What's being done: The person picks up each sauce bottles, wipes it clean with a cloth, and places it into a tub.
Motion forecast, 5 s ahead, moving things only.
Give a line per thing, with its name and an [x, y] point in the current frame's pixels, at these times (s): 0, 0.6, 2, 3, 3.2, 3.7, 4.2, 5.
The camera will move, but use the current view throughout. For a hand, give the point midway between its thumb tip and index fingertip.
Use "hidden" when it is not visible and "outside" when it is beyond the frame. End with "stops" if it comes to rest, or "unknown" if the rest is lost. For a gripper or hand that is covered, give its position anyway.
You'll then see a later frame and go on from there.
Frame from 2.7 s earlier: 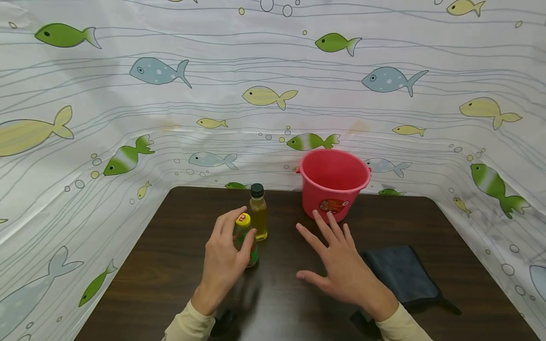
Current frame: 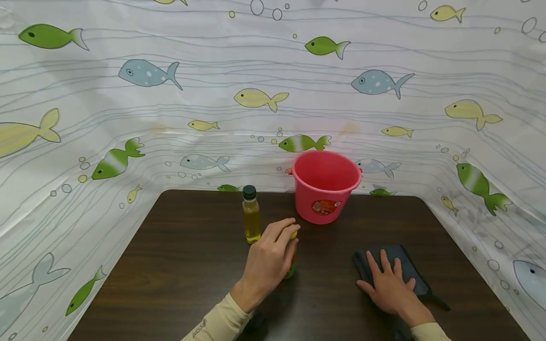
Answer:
dark gray cloth: [401, 267] [399, 266] [307, 257] [302, 250] [303, 248] [304, 258] [303, 264] [302, 262]
right hand: [356, 268] [366, 260] [303, 238] [290, 239] [291, 240] [291, 249] [289, 258] [290, 257]

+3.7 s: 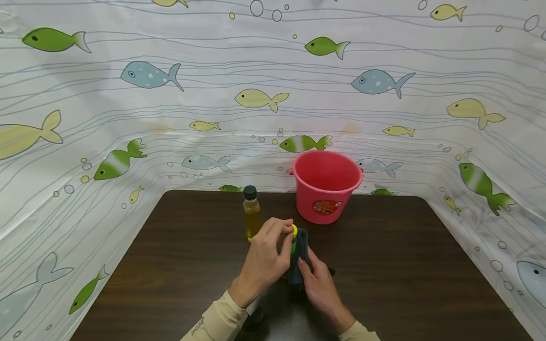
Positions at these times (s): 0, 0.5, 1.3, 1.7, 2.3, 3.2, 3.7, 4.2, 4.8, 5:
dark gray cloth: [299, 256] [300, 262] [300, 261] [302, 249] [306, 238] [301, 246] [300, 246] [299, 245] [299, 248] [299, 250]
right hand: [292, 249] [289, 258] [291, 257] [293, 244] [302, 231] [292, 237] [292, 237] [291, 236] [287, 243] [288, 247]

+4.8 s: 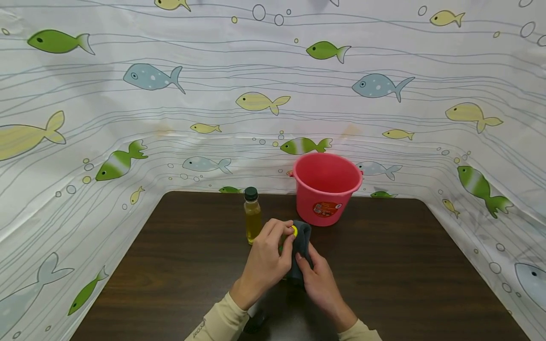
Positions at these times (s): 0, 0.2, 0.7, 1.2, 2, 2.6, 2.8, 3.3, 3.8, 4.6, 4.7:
dark gray cloth: [300, 249] [300, 252] [300, 259] [301, 264] [301, 259] [307, 249] [307, 249] [305, 248] [301, 245] [303, 262] [304, 262]
right hand: [288, 245] [289, 249] [290, 258] [289, 266] [293, 254] [302, 246] [302, 247] [293, 244] [290, 235] [289, 264] [290, 266]

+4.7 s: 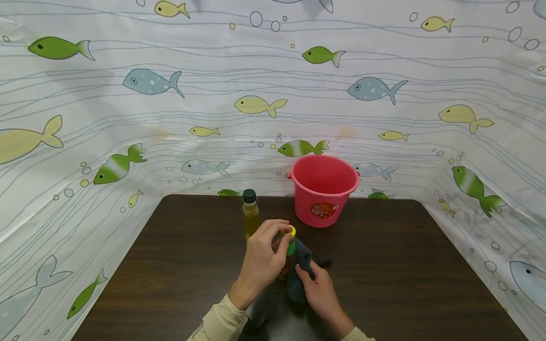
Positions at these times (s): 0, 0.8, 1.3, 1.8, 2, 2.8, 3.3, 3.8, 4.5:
dark gray cloth: [302, 262] [302, 266] [300, 264] [302, 254] [304, 249] [303, 246] [301, 246] [298, 248] [297, 257]
right hand: [288, 267] [295, 278] [290, 255] [295, 246] [299, 243] [295, 237] [292, 237] [290, 239] [287, 255]

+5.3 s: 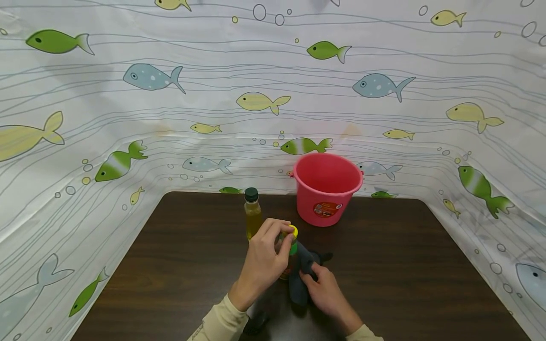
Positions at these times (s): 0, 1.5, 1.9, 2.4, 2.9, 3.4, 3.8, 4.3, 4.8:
dark gray cloth: [301, 268] [307, 249] [310, 245] [308, 250] [306, 249] [300, 251] [298, 257] [300, 265] [302, 270]
right hand: [295, 279] [301, 247] [308, 242] [301, 251] [298, 240] [291, 245] [289, 255] [290, 266] [292, 268]

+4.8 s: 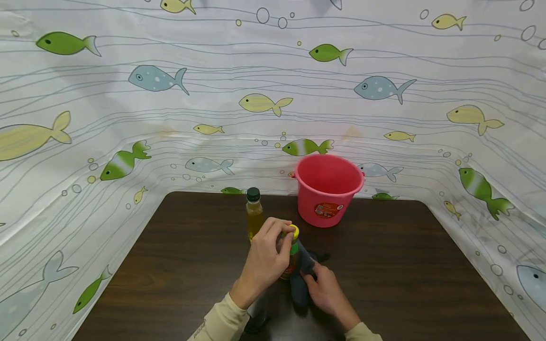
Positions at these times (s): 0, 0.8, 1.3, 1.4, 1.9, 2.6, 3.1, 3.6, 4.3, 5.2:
dark gray cloth: [303, 270] [303, 265] [311, 240] [312, 238] [312, 247] [310, 248] [303, 249] [301, 261] [302, 270] [308, 251]
right hand: [293, 268] [293, 255] [307, 236] [310, 234] [310, 240] [305, 238] [295, 244] [291, 266] [300, 270] [306, 238]

